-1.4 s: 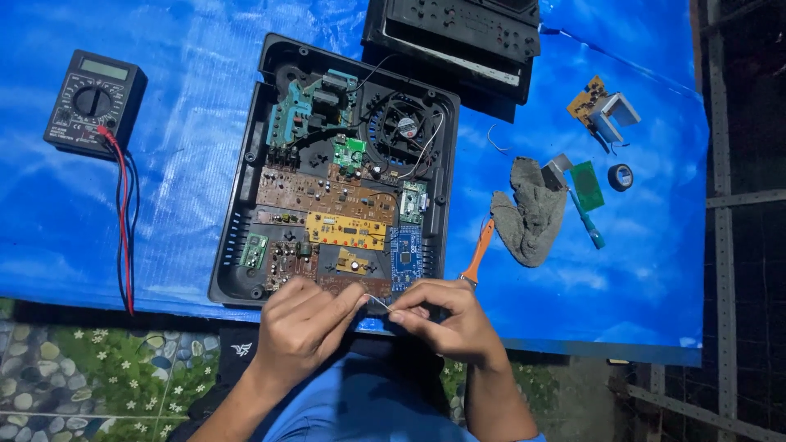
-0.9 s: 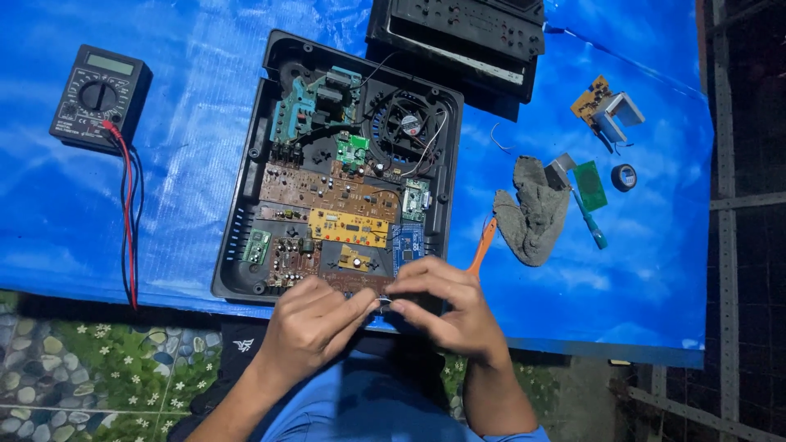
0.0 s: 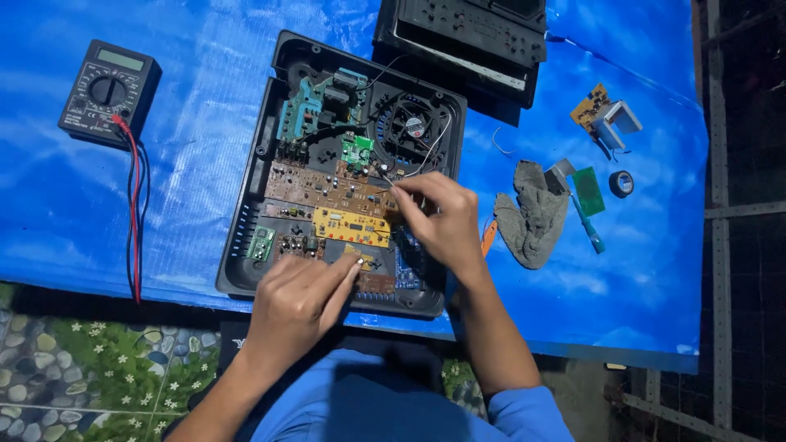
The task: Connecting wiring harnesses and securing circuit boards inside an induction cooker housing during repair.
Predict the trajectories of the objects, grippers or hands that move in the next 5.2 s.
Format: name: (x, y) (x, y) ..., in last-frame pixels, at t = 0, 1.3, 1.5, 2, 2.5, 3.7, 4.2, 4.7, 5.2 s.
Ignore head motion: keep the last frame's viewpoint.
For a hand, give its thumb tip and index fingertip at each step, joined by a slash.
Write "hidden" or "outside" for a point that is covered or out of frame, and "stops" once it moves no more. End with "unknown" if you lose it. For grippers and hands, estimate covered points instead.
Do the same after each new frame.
short thin white wire: (384, 179) (373, 227) (372, 226) (352, 167) (337, 150) stops
left hand: (347, 269)/(354, 254) (350, 243)/(363, 235) (352, 244)/(366, 233) (346, 183)/(349, 179) (323, 163)/(324, 161) stops
right hand: (396, 192)/(396, 185) (392, 215)/(387, 210) (391, 220)/(386, 218) (369, 162)/(364, 155) (357, 144)/(349, 135) (360, 151)/(352, 143) stops

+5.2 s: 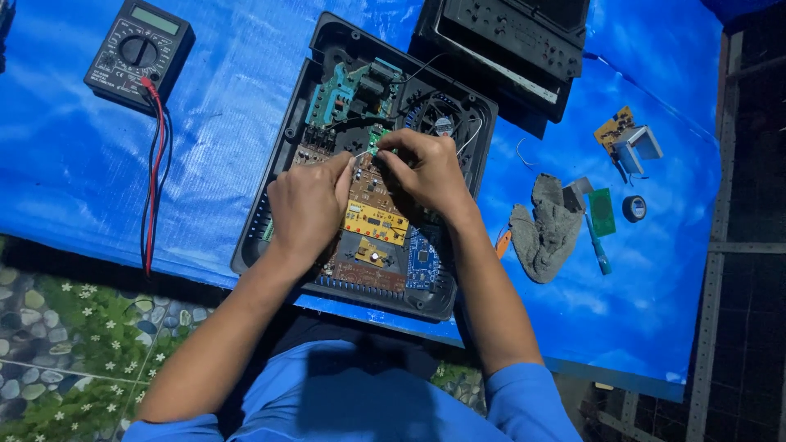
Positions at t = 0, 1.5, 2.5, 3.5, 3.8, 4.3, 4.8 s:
left hand: (348, 165)/(350, 161) (343, 166)/(347, 160) (341, 164)/(347, 161) (345, 163)/(350, 160) (351, 180)/(355, 177) (353, 178)/(357, 178) (345, 170)/(349, 169)
right hand: (386, 153)/(380, 144) (386, 159)/(378, 148) (387, 159)/(377, 149) (385, 157)/(377, 143) (383, 164)/(373, 147) (387, 161)/(378, 151) (396, 169)/(392, 161)

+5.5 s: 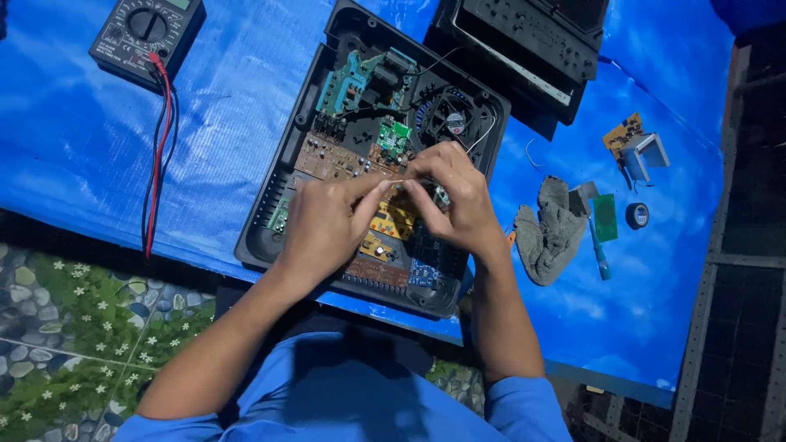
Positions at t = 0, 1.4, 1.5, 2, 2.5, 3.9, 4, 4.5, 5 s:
short thin white wire: (397, 182) (385, 148) (383, 142) (369, 139) (364, 134) (366, 138) stops
left hand: (375, 185)/(387, 183) (368, 151)/(372, 149) (366, 148)/(368, 148) (350, 149)/(353, 151) (343, 153)/(344, 152) (350, 148)/(349, 172) (350, 150)/(352, 172) (356, 153)/(359, 163) (362, 155)/(355, 164)
right hand: (405, 176)/(405, 177) (402, 152)/(394, 140) (399, 145)/(392, 137) (384, 141)/(378, 135) (377, 137)/(373, 132) stops

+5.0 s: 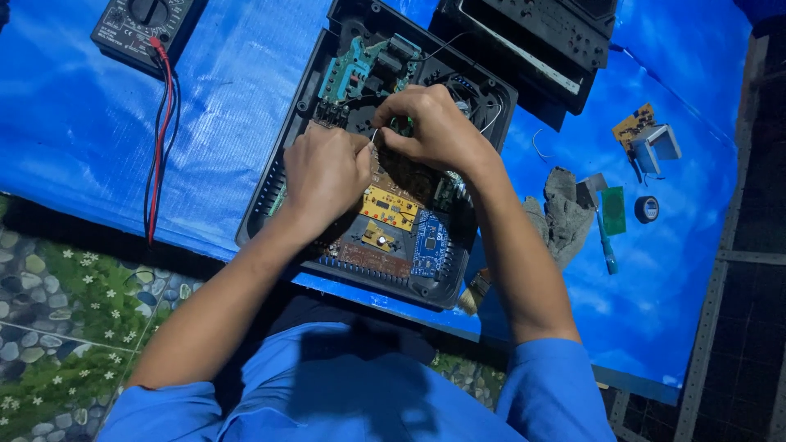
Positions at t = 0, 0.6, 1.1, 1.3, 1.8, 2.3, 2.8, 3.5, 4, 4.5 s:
left hand: (366, 148)/(359, 157) (364, 149)/(366, 152) (362, 148)/(366, 153) (362, 147)/(367, 150) (364, 146)/(368, 144) stops
right hand: (381, 130)/(380, 124) (381, 129)/(382, 125) (382, 129)/(383, 126) (384, 129)/(385, 126) (388, 132)/(392, 131) stops

